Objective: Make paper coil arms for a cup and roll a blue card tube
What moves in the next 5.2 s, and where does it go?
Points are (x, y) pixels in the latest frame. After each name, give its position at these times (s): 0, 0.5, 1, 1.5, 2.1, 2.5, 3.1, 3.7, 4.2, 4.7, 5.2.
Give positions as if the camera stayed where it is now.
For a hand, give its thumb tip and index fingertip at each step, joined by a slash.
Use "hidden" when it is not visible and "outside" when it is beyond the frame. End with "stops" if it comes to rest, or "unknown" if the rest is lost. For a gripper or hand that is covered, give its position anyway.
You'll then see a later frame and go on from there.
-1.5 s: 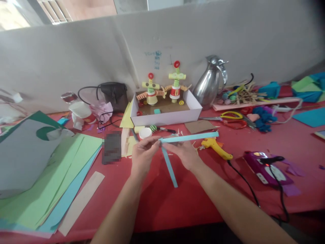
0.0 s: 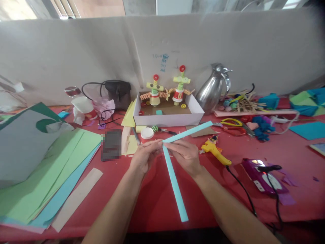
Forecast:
right hand: (171, 148)/(162, 145) (170, 147)/(165, 146) (165, 146)/(166, 146) (166, 146)/(174, 143) (166, 143)/(175, 139) (165, 144)/(162, 142) (168, 142)/(167, 145) (167, 142)/(165, 144) (166, 144)/(168, 146) (166, 145)/(167, 139) (165, 146)/(163, 143)

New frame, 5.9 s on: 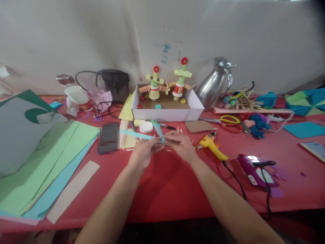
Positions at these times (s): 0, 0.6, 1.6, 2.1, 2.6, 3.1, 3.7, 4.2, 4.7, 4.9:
folded light blue paper strips: (162, 140) (164, 139) (168, 135) (170, 135) (165, 146) (166, 147) (166, 149) (164, 145) (165, 143) (166, 142)
left hand: (162, 138)/(161, 139) (163, 138)/(162, 138) (162, 137)/(163, 136) (166, 137)/(164, 131) (165, 147)/(170, 143) (166, 147)/(170, 143) (166, 148)/(166, 148) (163, 145)/(163, 145) (164, 143)/(163, 141) (165, 141)/(165, 134)
right hand: (164, 141)/(160, 136) (167, 141)/(162, 137) (167, 137)/(165, 137) (168, 136)/(166, 139) (163, 149)/(166, 153) (164, 151)/(163, 152) (163, 150)/(168, 154) (163, 148)/(163, 150) (164, 147)/(164, 147) (166, 146)/(165, 146)

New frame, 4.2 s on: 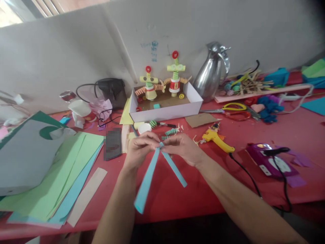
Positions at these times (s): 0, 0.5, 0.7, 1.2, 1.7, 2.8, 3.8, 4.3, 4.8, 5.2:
folded light blue paper strips: (160, 146) (162, 144) (163, 142) (162, 140) (161, 137) (149, 134) (166, 140) (165, 139) (166, 139) (163, 144)
left hand: (158, 147)/(159, 146) (160, 144)/(159, 142) (162, 142)/(160, 135) (160, 139)/(162, 134) (161, 139)/(161, 130) (149, 136)/(148, 132) (167, 143)/(166, 138) (165, 142)/(163, 137) (163, 140)/(165, 140) (161, 146)/(164, 145)
right hand: (159, 149)/(160, 151) (161, 148)/(162, 148) (163, 147)/(162, 147) (162, 141)/(161, 145) (163, 139)/(160, 142) (167, 143)/(169, 145) (169, 141)/(164, 136) (168, 141)/(164, 141) (168, 139)/(165, 140) (167, 143)/(163, 144)

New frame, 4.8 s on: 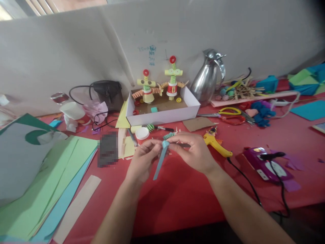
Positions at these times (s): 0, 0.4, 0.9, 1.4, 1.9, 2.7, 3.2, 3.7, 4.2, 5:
folded light blue paper strips: (165, 145) (163, 151) (166, 148) (163, 147) (155, 143) (161, 144) (160, 147) (162, 149) (158, 145) (159, 144)
left hand: (163, 146)/(164, 146) (161, 153)/(163, 151) (166, 151)/(166, 141) (164, 149)/(162, 142) (155, 142)/(155, 142) (161, 145)/(159, 144) (162, 149)/(158, 147) (163, 152)/(153, 149) (158, 146)/(149, 144) (157, 145)/(156, 141)
right hand: (167, 145)/(165, 146) (167, 150)/(162, 151) (170, 148)/(168, 148) (169, 149)/(166, 145) (161, 148)/(158, 138) (160, 147)/(157, 144) (159, 150)/(157, 146) (159, 153)/(157, 148) (159, 149)/(160, 140) (162, 146)/(159, 146)

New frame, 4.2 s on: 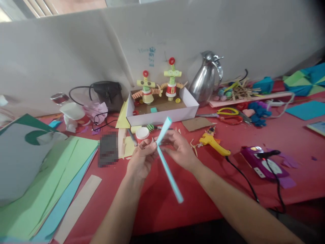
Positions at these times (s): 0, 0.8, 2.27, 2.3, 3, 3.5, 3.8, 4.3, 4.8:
folded light blue paper strips: (158, 144) (159, 143) (160, 141) (160, 141) (158, 142) (156, 145) (159, 145) (159, 140) (162, 139)
left hand: (158, 145)/(149, 143) (158, 144)/(156, 141) (160, 142)/(157, 141) (160, 142)/(157, 141) (158, 142)/(156, 145) (156, 143)/(155, 144) (157, 142)/(158, 146) stops
right hand: (160, 148)/(160, 139) (163, 145)/(160, 145) (162, 142)/(162, 141) (162, 142)/(162, 141) (161, 144)/(160, 143) (161, 145)/(155, 143) (167, 146)/(157, 145) (162, 144)/(159, 133) (162, 144)/(161, 134)

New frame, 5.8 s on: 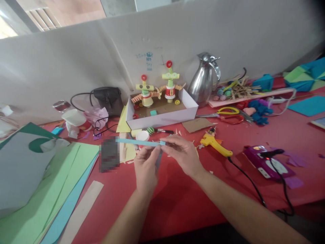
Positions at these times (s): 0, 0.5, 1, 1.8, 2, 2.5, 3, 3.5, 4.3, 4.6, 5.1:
right hand: (162, 147)/(160, 141) (164, 146)/(162, 142) (164, 149)/(162, 139) (164, 153)/(165, 143) (162, 154)/(162, 144) (160, 151)/(159, 144) (164, 146)/(165, 143) (165, 146)/(167, 144) (162, 149)/(165, 144) (161, 150)/(161, 144) (164, 151)/(162, 145)

